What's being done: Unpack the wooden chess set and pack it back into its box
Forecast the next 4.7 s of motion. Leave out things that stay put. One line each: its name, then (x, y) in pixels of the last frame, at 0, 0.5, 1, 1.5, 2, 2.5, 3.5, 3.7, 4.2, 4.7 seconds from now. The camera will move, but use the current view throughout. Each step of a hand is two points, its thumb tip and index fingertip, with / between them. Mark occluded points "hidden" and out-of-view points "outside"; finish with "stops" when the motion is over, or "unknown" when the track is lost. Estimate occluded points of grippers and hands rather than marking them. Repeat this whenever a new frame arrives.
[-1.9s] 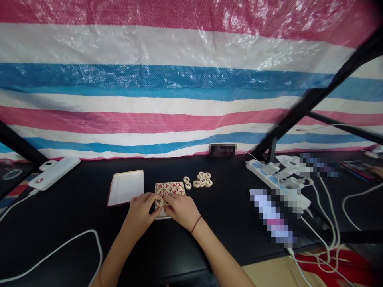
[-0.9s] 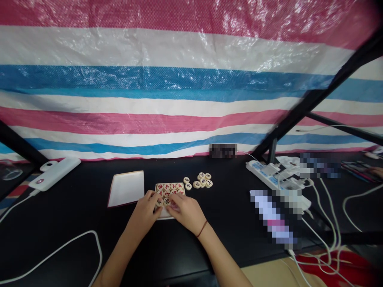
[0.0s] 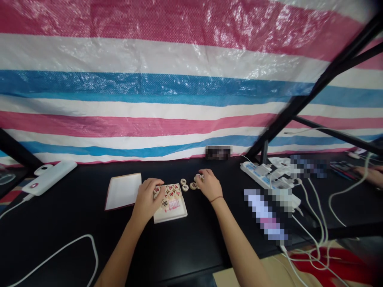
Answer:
round wooden chess piece: hidden hidden hidden hidden hidden hidden (157, 197) (163, 204) hidden hidden
round wooden chess piece: hidden hidden hidden hidden hidden hidden (186, 183) (190, 182) (188, 189) (179, 203)
left hand: (162, 188)/(163, 187) (157, 193)/(160, 193) (158, 192)/(160, 192) (158, 193)/(161, 193) (158, 193)/(160, 193) (159, 193)/(162, 193) (164, 196)/(164, 192) (170, 202)/(170, 201) (175, 207)/(175, 208) (167, 203)/(169, 190)
right hand: (198, 177)/(197, 174) (183, 180)/(181, 177) (187, 186)/(184, 184) (196, 178)/(195, 174) (195, 178)/(193, 174) (191, 176)/(189, 172) (183, 184)/(184, 181) (187, 182)/(188, 180) (186, 190)/(187, 187) (182, 207)/(176, 199)

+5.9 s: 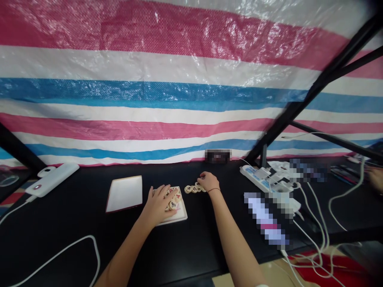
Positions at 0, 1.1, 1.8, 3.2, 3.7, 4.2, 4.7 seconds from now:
round wooden chess piece: hidden (193, 185) (190, 196) (180, 203) stops
left hand: (174, 210)/(178, 191) (175, 199)/(177, 200) (182, 209)/(180, 208) (172, 208)/(174, 192) stops
right hand: (200, 180)/(199, 178) (190, 184)/(191, 182) (189, 198)/(188, 194) (183, 204)/(182, 203) (192, 181)/(192, 180) (196, 185)/(195, 183) (196, 186)/(193, 181)

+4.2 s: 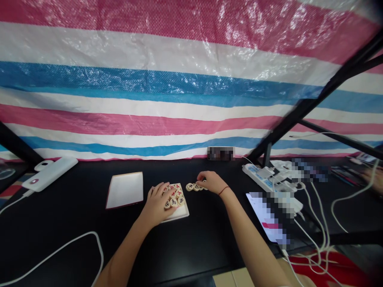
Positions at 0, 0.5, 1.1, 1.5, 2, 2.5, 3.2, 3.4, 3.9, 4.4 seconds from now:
round wooden chess piece: hidden hidden hidden (161, 198) (159, 214) (162, 216) (162, 215) (161, 216) hidden hidden
round wooden chess piece: hidden hidden (185, 186) (172, 193) (184, 186) (185, 186) (181, 198) (169, 215) (162, 215) (161, 215)
left hand: (173, 206)/(175, 190) (173, 205)/(175, 190) (174, 203)/(176, 186) (163, 201)/(164, 194) (160, 217)/(160, 214) (161, 218)/(163, 217) (158, 216)/(162, 216) (156, 214)/(160, 212) (155, 217)/(159, 218) (159, 218)/(162, 214)
right hand: (198, 182)/(197, 181) (198, 184)/(195, 179) (182, 190)/(180, 184) (169, 196)/(169, 191) (181, 187)/(180, 184) (181, 188)/(180, 184) (178, 202)/(177, 194) (165, 220)/(167, 214) (164, 219)/(160, 218) (184, 201)/(179, 197)

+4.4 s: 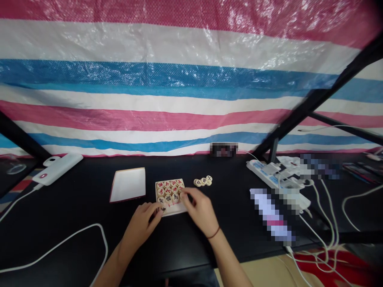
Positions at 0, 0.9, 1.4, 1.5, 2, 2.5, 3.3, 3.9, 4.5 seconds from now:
round wooden chess piece: (197, 182) (174, 198) (165, 206) (165, 209) hidden hidden hidden hidden hidden
round wooden chess piece: hidden (181, 198) (182, 198) (184, 198) (186, 199) (185, 203) (172, 207) hidden hidden
round wooden chess piece: hidden (204, 181) (204, 181) (204, 181) (204, 181) (204, 181) (204, 181) (195, 186) (185, 191)
left hand: (161, 212)/(164, 208) (170, 207)/(172, 193) (167, 206)/(170, 202) (169, 208)/(172, 205) (174, 211)/(176, 209) (170, 214)/(172, 197) (171, 213)/(172, 195) (173, 202)/(177, 191) (178, 199)/(181, 188)
right hand: (185, 195)/(180, 191) (176, 201)/(175, 195) (180, 199)/(179, 195) (182, 199)/(181, 194) (184, 201)/(182, 196) (185, 209)/(180, 201) (176, 207)/(173, 206) (204, 186)/(197, 181) (183, 194)/(182, 187)

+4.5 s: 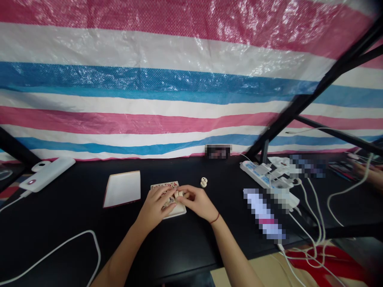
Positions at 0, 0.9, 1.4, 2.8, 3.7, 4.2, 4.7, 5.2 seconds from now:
round wooden chess piece: (177, 194) (174, 208) hidden hidden hidden hidden hidden hidden
round wooden chess piece: (181, 194) (189, 189) (190, 191) (174, 207) hidden hidden hidden (174, 208)
round wooden chess piece: (204, 180) (204, 180) (204, 180) (204, 180) (201, 185) (199, 187) (182, 200) (175, 199)
round wooden chess piece: (203, 184) (203, 184) (203, 184) (203, 184) hidden hidden (188, 204) (192, 203)
left hand: (173, 202)/(177, 190) (175, 209)/(177, 207) (173, 209)/(176, 213) (169, 214)/(174, 194) (176, 214)/(177, 206) (176, 212)/(178, 205) (177, 205)/(180, 196) (171, 200)/(176, 195)
right hand: (178, 197)/(177, 190) (187, 189)/(186, 186) (188, 191)/(186, 188) (177, 209)/(175, 210) (198, 184)/(196, 178) (200, 189)/(195, 184) (185, 207)/(180, 195) (193, 199)/(191, 196)

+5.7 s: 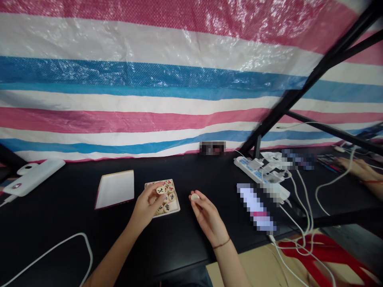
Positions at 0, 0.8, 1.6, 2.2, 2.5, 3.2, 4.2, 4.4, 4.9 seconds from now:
chess box lid: (115, 189) (115, 189) (115, 189) (115, 189) (115, 189) (115, 189) (125, 175) (150, 168) (158, 183)
round wooden chess piece: (195, 198) (191, 198) (191, 198) (182, 205) (177, 205) (175, 201) (172, 195) hidden hidden
left hand: (165, 194)/(164, 186) (166, 199)/(169, 189) (175, 207)/(179, 205) (170, 211)/(176, 206) (167, 210)/(171, 201) (163, 208)/(164, 194) (130, 191)/(135, 183) (133, 181)/(126, 169) (147, 190)/(146, 187)
right hand: (196, 197)/(197, 192) (193, 202)/(194, 194) (193, 200)/(192, 193) (182, 210)/(178, 202) (178, 208)/(174, 205) (177, 206)/(172, 202) (172, 200)/(167, 195) (161, 195)/(166, 176) (173, 183)/(172, 175)

